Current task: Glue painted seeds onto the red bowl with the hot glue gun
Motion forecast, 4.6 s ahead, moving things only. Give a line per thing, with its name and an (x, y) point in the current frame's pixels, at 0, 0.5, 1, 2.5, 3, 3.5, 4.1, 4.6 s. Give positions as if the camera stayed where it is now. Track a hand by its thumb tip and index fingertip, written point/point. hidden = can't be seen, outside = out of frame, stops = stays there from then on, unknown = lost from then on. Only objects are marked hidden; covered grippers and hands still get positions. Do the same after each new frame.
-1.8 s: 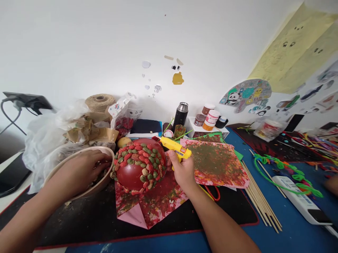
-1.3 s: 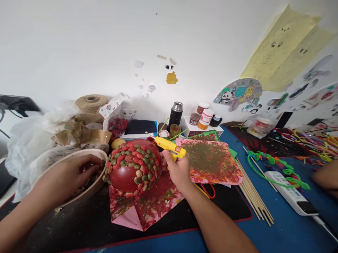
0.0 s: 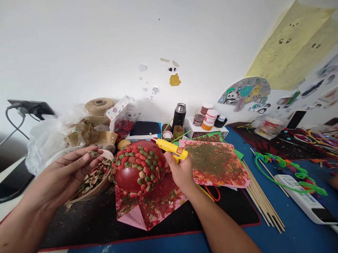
left hand: (93, 157)/(91, 147) (97, 156)/(92, 151) (79, 162)/(78, 163) (97, 173)/(105, 170) (83, 165)/(88, 163) (96, 167)/(98, 170) (110, 160)/(115, 161) (110, 159)/(113, 159)

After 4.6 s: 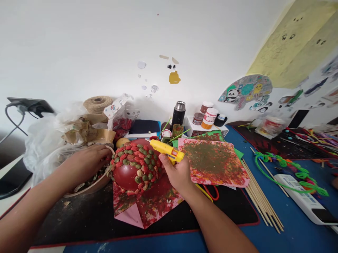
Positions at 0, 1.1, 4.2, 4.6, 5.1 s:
pale olive painted seed: hidden (116, 133) (143, 141) (141, 141) (139, 141)
left hand: (108, 158)/(112, 157) (114, 134)/(114, 130) (145, 141)/(139, 136) (142, 142)/(136, 135) (140, 142)/(134, 134)
right hand: (158, 154)/(163, 163) (163, 150)/(164, 159) (158, 153)/(153, 151) (159, 153)/(154, 151) (160, 153)/(154, 149)

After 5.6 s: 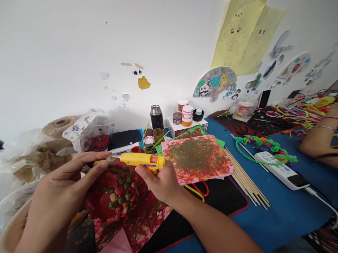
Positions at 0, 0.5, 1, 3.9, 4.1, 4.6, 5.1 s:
yellow hot glue gun: (142, 160) (141, 160) (139, 162) (140, 162) (139, 165) stops
left hand: (108, 159)/(105, 153) (107, 159)/(103, 154) (103, 162)/(97, 155) (104, 159)/(95, 152) (105, 158)/(99, 153) (107, 160)/(103, 154) (109, 162)/(105, 157)
right hand: (131, 168)/(131, 164) (132, 167)/(129, 164) (128, 171)/(126, 163) (133, 170)/(134, 174) (132, 173)/(132, 175) (131, 174)/(130, 176) (130, 174)/(130, 173)

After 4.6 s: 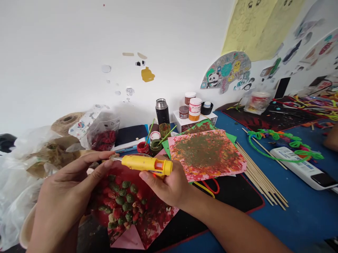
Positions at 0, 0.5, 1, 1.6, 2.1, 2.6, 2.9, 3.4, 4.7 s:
left hand: (113, 158)/(109, 151) (116, 160)/(112, 154) (114, 162)/(112, 155) (116, 164)/(113, 156) (114, 163)/(112, 156) (113, 162)/(110, 156) (113, 161)/(106, 154) (110, 161)/(104, 154) (110, 160)/(102, 154)

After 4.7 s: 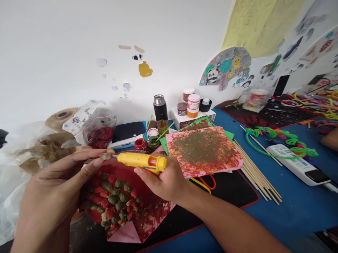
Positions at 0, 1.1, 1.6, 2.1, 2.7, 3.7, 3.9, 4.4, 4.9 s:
yellow hot glue gun: (141, 160) (142, 161) (144, 158) (144, 159) (144, 174) (140, 172) (141, 172) (139, 174) (137, 176)
pale olive painted seed: (106, 156) (109, 154) (110, 156) (108, 156) (103, 152) (78, 198) (87, 198) hidden hidden
left hand: (105, 156)/(98, 150) (105, 156)/(103, 150) (107, 157)/(105, 151) (104, 158)/(100, 151) (104, 150)/(99, 145) (80, 209)/(70, 200) (84, 212)/(84, 196) (92, 204)/(97, 194) (93, 203)/(100, 193)
right hand: (133, 169)/(136, 167) (134, 169)/(138, 172) (135, 166)/(135, 167) (135, 167)/(138, 168) (133, 189)/(139, 185) (130, 187)/(136, 184) (130, 187)/(135, 184) (127, 189)/(134, 186) (126, 191)/(133, 186)

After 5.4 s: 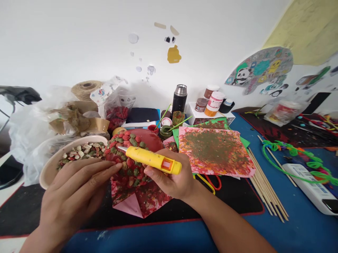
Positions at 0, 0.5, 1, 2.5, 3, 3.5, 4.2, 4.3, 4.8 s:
yellow hot glue gun: (152, 160) (152, 161) (153, 159) (170, 139) (172, 136) (170, 141) (176, 142) (175, 144) (169, 154)
left hand: (107, 176)/(121, 165) (114, 169)/(122, 160) (104, 167)/(102, 137) (115, 148)/(113, 130) (111, 145)/(111, 134) (104, 154)/(108, 140) (70, 142)/(80, 135) (67, 142)/(71, 141) (95, 152)/(100, 147)
right hand: (142, 170)/(148, 166) (141, 171)/(148, 168) (144, 168)/(149, 166) (159, 145)/(162, 154) (163, 140)/(163, 145) (160, 147)/(162, 150) (163, 148)/(165, 153) (162, 150)/(164, 153) (156, 158)/(160, 161)

